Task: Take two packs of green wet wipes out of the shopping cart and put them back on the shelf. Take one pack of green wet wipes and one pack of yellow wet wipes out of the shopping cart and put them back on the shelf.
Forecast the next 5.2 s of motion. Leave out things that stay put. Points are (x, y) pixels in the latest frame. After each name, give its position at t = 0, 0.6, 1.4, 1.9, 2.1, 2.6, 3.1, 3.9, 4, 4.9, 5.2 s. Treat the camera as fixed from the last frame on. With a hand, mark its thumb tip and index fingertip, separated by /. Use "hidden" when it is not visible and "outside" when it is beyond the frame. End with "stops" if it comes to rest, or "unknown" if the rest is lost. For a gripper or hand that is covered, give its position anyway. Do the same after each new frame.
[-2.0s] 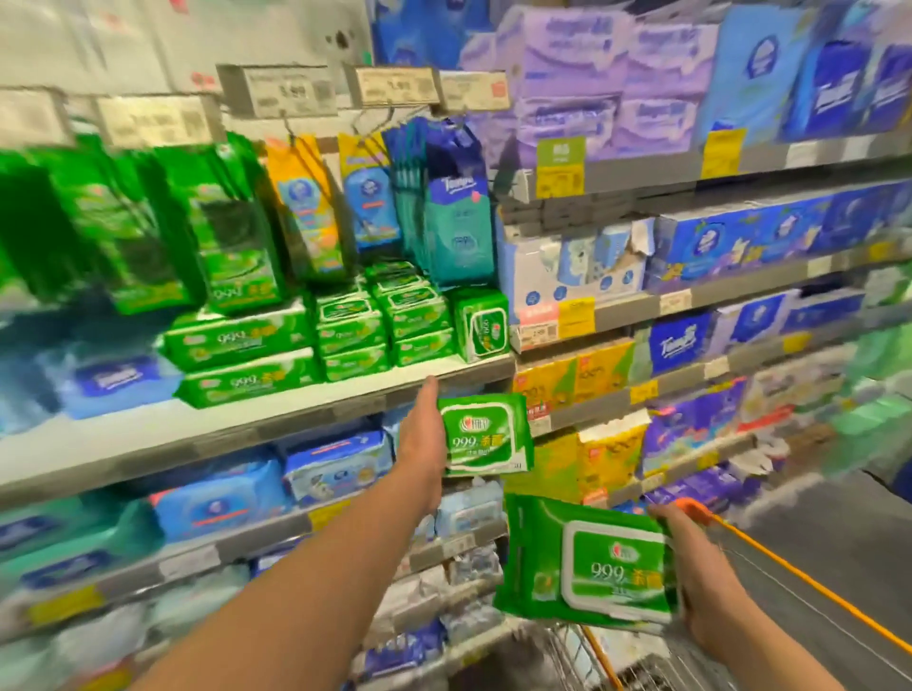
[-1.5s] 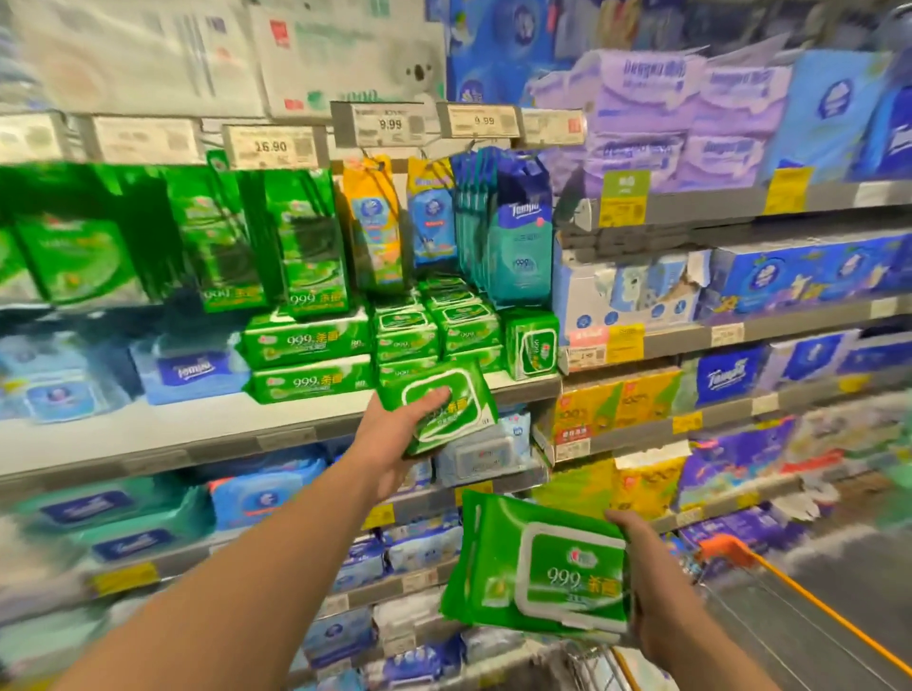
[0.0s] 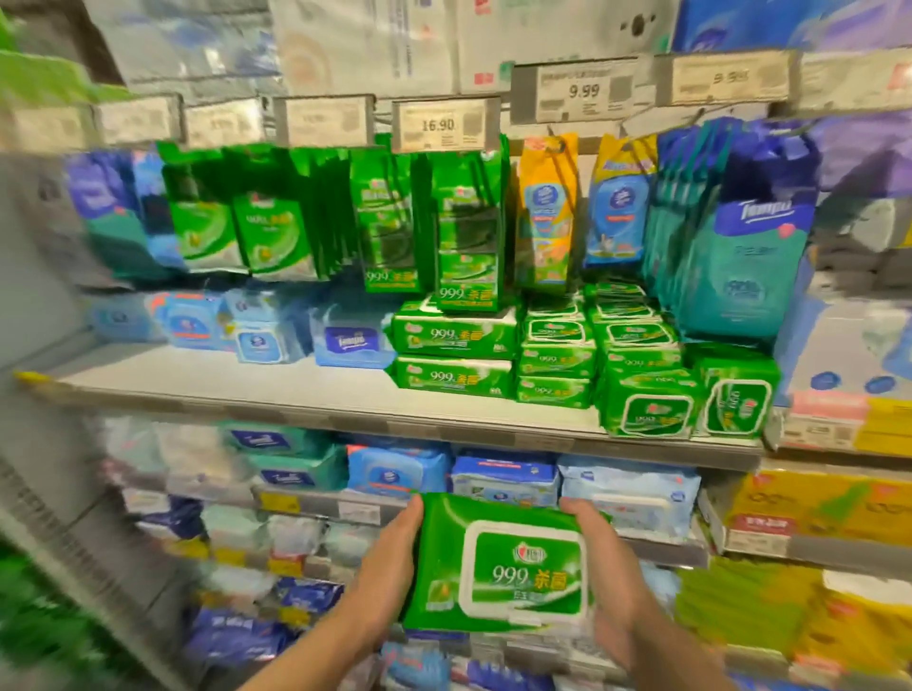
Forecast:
large green wet wipes pack: (499, 567) (440, 357) (436, 380) stops
small green wet wipes pack: outside outside outside outside outside outside outside outside outside (783, 553) (544, 397)
yellow wet wipes pack: outside outside outside outside outside outside outside outside outside outside (688, 490)
left hand: (419, 498)/(457, 523) (412, 372)/(400, 348) (575, 593)/(574, 584) outside outside outside outside outside outside (753, 449)/(760, 482) (496, 322)/(526, 351)
right hand: (555, 504)/(526, 533) (508, 318)/(537, 317) (628, 552)/(628, 567) outside outside outside outside outside outside outside (805, 426)/(725, 438)

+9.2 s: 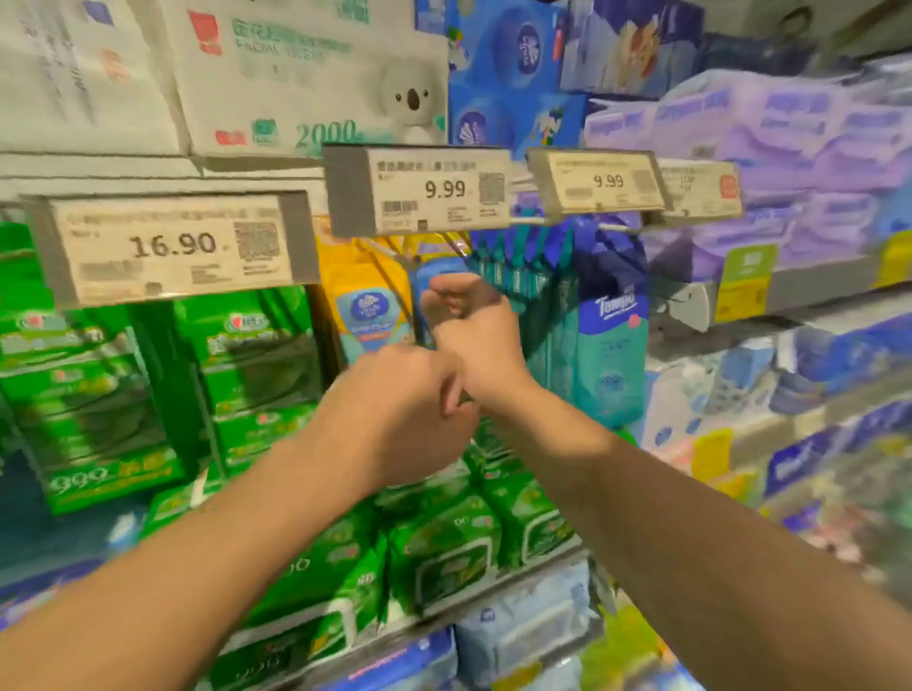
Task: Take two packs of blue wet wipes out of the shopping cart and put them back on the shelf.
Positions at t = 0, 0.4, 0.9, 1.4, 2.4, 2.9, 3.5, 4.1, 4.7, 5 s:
left hand: (483, 404)/(437, 408) (865, 613)/(797, 595) outside outside outside outside outside outside outside outside
right hand: (426, 298)/(429, 294) (782, 477)/(778, 487) outside outside outside outside outside outside outside outside

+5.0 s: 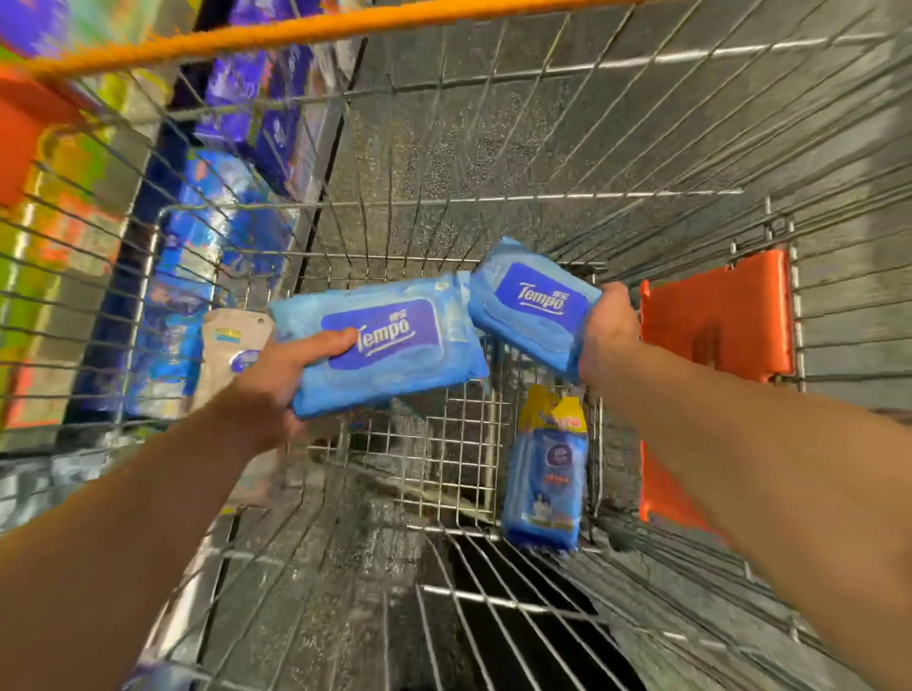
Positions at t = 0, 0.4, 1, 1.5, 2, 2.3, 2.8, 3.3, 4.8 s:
light blue Tempo wipes pack: (379, 342) outside hidden hidden hidden hidden hidden hidden hidden
light blue Tempo wipes pack: (536, 306) (536, 272) hidden hidden hidden hidden hidden hidden hidden
left hand: (363, 343)/(381, 343) outside/(51, 435) unknown
right hand: (610, 283)/(578, 306) (660, 236)/(617, 262) unknown

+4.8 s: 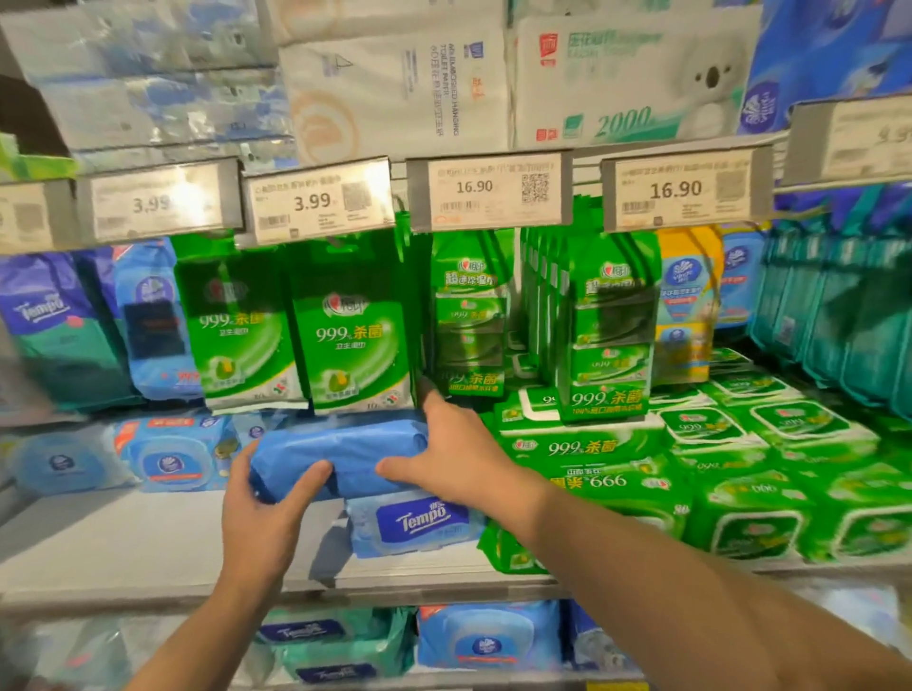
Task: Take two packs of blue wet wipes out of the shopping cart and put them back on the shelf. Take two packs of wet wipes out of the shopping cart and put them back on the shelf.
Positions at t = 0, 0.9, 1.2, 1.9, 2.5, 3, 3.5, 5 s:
light blue Tempo wipes pack: (339, 456) (407, 424) (406, 444) (434, 476) stops
left hand: (333, 466)/(286, 440) (405, 495)/(355, 450) (399, 506)/(328, 440) outside unknown
right hand: (376, 464)/(410, 407) (446, 429)/(464, 367) (466, 445)/(483, 399) outside unknown

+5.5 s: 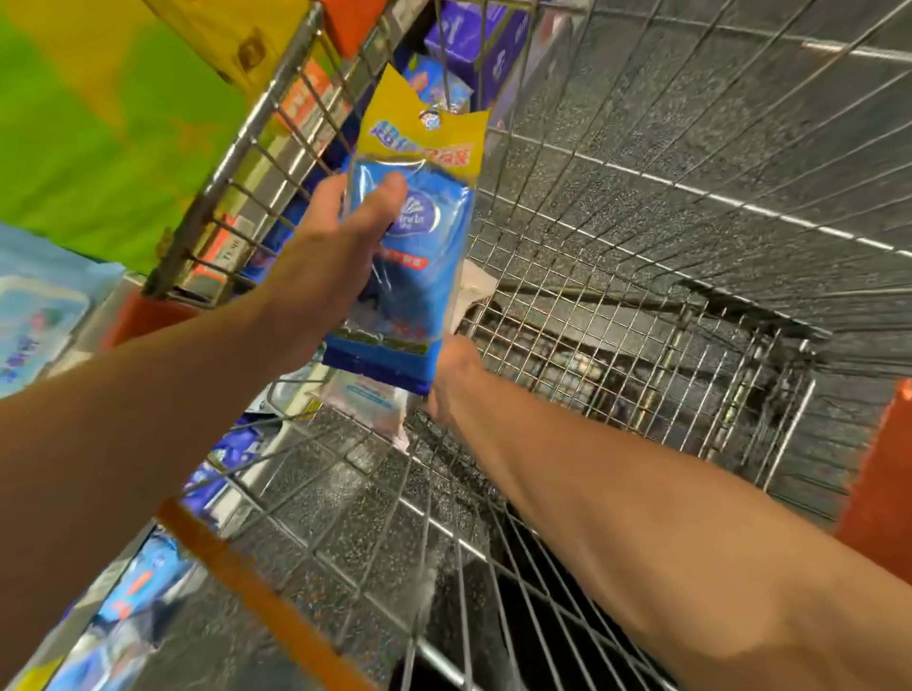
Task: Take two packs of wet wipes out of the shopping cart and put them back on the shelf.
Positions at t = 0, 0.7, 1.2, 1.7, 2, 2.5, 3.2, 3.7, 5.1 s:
pale pink Vinda wipes pack: (406, 346) (409, 365) (536, 314) (737, 304) hidden hidden hidden hidden hidden
left hand: (401, 177)/(401, 185) (399, 181)/(398, 200) (390, 154)/(413, 184) unknown

